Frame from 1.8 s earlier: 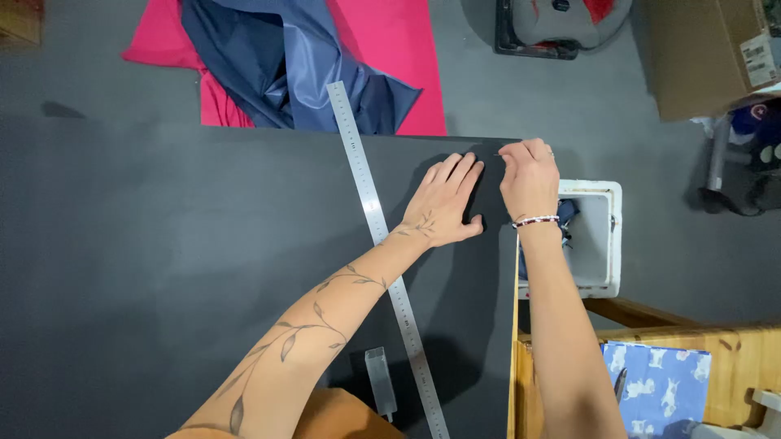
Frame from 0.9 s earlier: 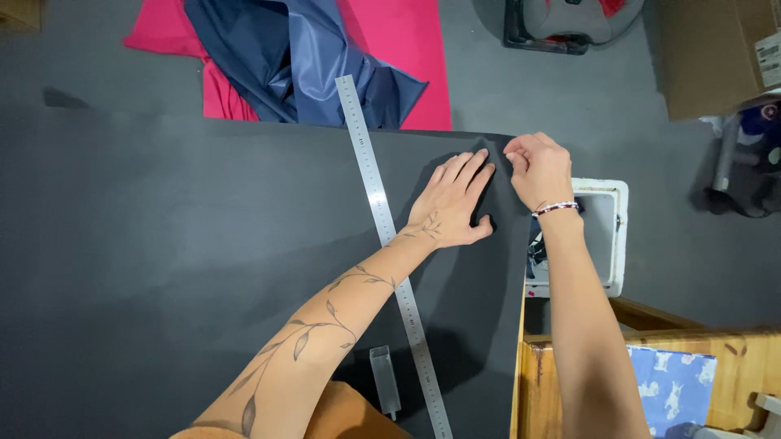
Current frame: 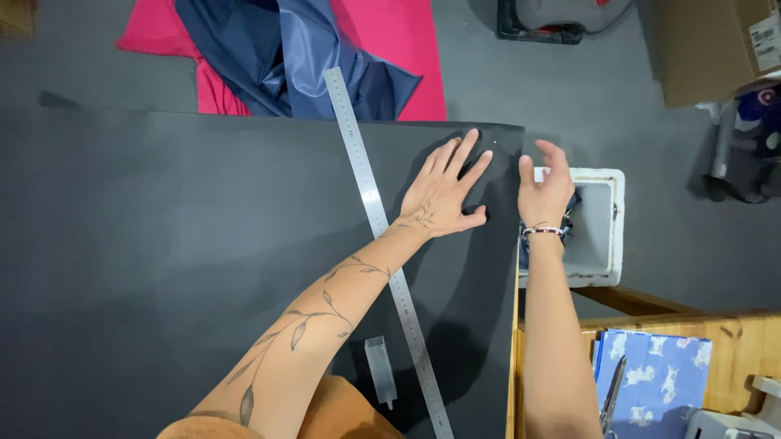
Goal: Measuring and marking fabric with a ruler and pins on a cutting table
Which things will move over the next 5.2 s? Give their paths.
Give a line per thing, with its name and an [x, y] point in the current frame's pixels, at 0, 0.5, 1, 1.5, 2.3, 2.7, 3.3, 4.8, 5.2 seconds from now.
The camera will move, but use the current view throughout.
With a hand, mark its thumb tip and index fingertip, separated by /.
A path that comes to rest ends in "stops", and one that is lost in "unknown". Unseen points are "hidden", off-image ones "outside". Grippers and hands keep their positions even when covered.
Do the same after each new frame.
long steel ruler: [392, 266] [392, 266] [375, 281] [367, 290] [399, 292] [425, 274] [408, 252] stops
sewing pin: hidden hidden hidden hidden [414, 249] [438, 230] [324, 127] [326, 119] hidden
left hand: [481, 209]/[490, 154] [479, 205]/[491, 150] [277, 211]/[284, 195] [254, 269]/[261, 264] [412, 253]/[412, 195] [434, 198]/[429, 158] [292, 166]/[278, 141] [307, 181]/[276, 131] [305, 178]/[279, 125]
right hand: [526, 159]/[538, 144] [511, 150]/[524, 142] [374, 300]/[362, 281] [316, 313]/[313, 291] [404, 253]/[406, 257] [435, 230]/[435, 238] [319, 132]/[318, 129] [316, 119]/[320, 116] [310, 337]/[302, 320]

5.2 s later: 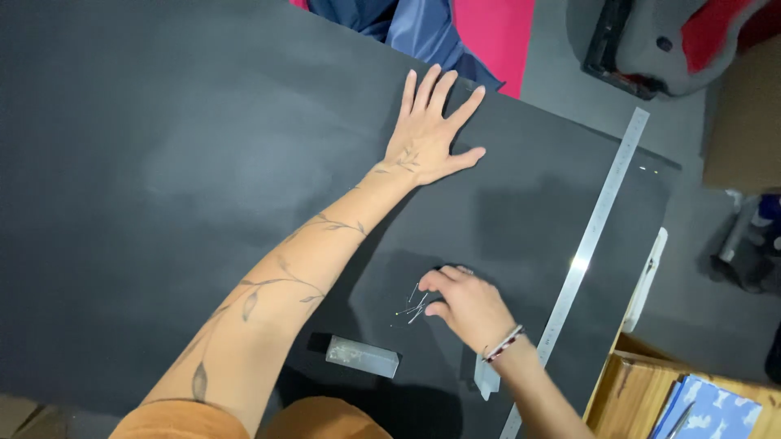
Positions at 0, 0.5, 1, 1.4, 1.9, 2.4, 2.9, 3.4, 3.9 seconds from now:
sewing pin: hidden [429, 300] [314, 53] [309, 31] [310, 29] [296, 26] [280, 20] stops
sewing pin: hidden hidden hidden hidden hidden hidden hidden [411, 304] [289, 193]
left hand: [482, 150]/[483, 88] [318, 96]/[305, 49] [307, 89]/[297, 32] [313, 94]/[267, 19] [313, 86]/[272, 20] [305, 78]/[277, 29] [317, 86]/[281, 16] [294, 70]/[251, 23] [179, 49]/outside
right hand: [429, 310]/[424, 291] [436, 305]/[443, 305] [327, 56]/[327, 55] [330, 32]/[322, 32] [323, 29]/[320, 25] [310, 32]/[305, 19] [382, 148]/[383, 130] [426, 300]/[425, 305] [299, 195]/[298, 197]

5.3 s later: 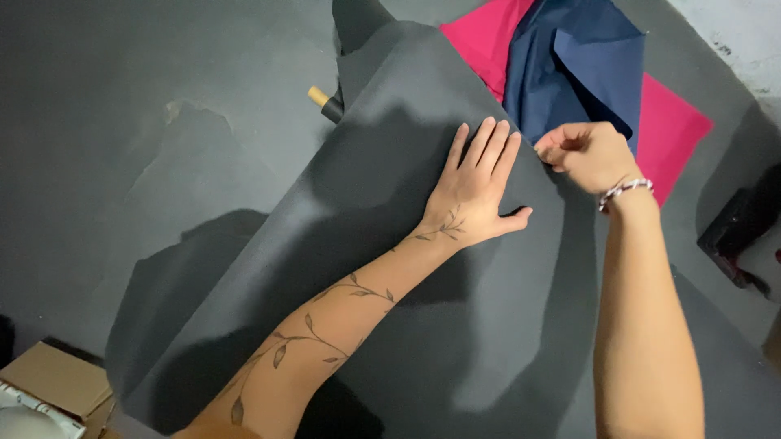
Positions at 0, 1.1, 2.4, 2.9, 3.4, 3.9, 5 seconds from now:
sewing pin: [535, 148] [521, 132] [557, 182] [557, 182] [557, 182] [557, 182] hidden
right hand: [552, 155]/[539, 154] [538, 142]/[558, 114] outside outside outside outside outside

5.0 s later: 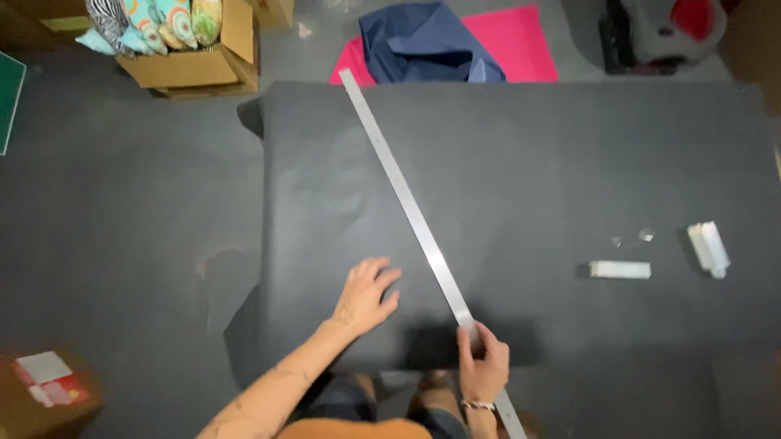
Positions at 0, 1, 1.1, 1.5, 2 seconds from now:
long steel ruler: [436, 259] [362, 328] [366, 320] [369, 295] [370, 295]
left hand: [396, 293]/[399, 272] [359, 309]/[360, 273] [358, 307]/[361, 273] [362, 265]/[369, 223] [359, 237]/[366, 181]
right hand: [466, 330]/[477, 322] [356, 390]/[358, 369] [331, 410]/[322, 399] [367, 376]/[376, 380] [366, 419]/[367, 426]

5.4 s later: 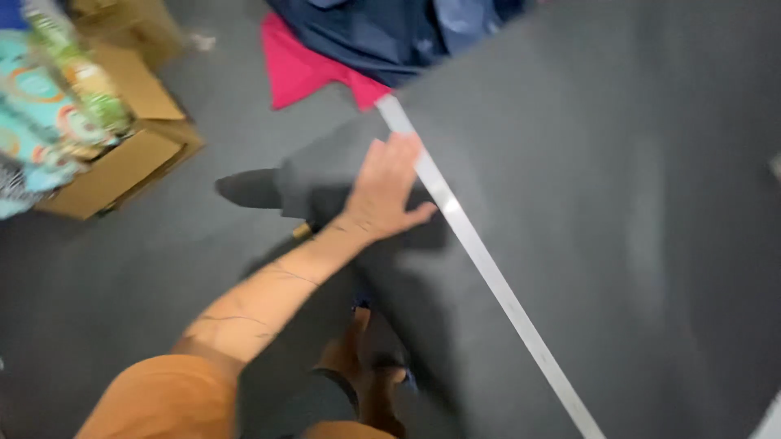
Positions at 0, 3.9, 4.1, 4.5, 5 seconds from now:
long steel ruler: [500, 290] [480, 256] [474, 249] [511, 292] [536, 333]
left hand: [435, 207]/[421, 146] [448, 201]/[420, 146] [448, 203]/[420, 145] [449, 200]/[431, 143] [551, 364]/[537, 320]

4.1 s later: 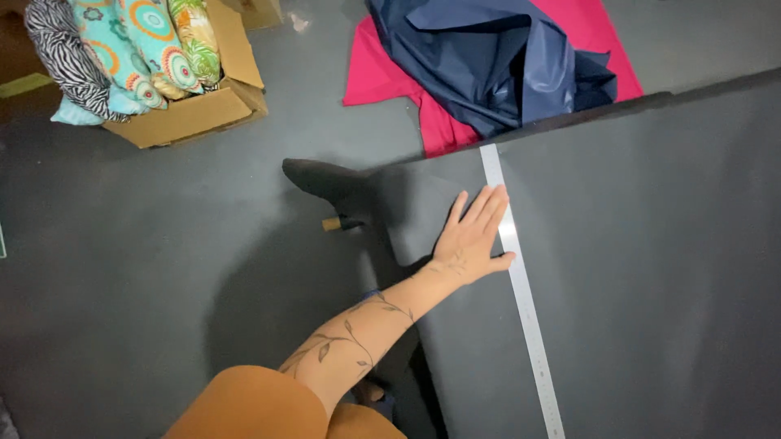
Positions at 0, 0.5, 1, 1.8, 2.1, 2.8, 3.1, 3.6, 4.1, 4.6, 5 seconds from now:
long steel ruler: [527, 307] [550, 358] [549, 401] [587, 398] [603, 376] [647, 366] [725, 383] [756, 351] [758, 344] outside outside
left hand: [512, 256]/[505, 196] [514, 253]/[518, 198] [564, 438]/[563, 392] outside/[565, 430] outside/[618, 420] [724, 428]/[697, 391] [758, 415]/[738, 382] outside/[774, 353] [770, 372]/[754, 344] outside outside

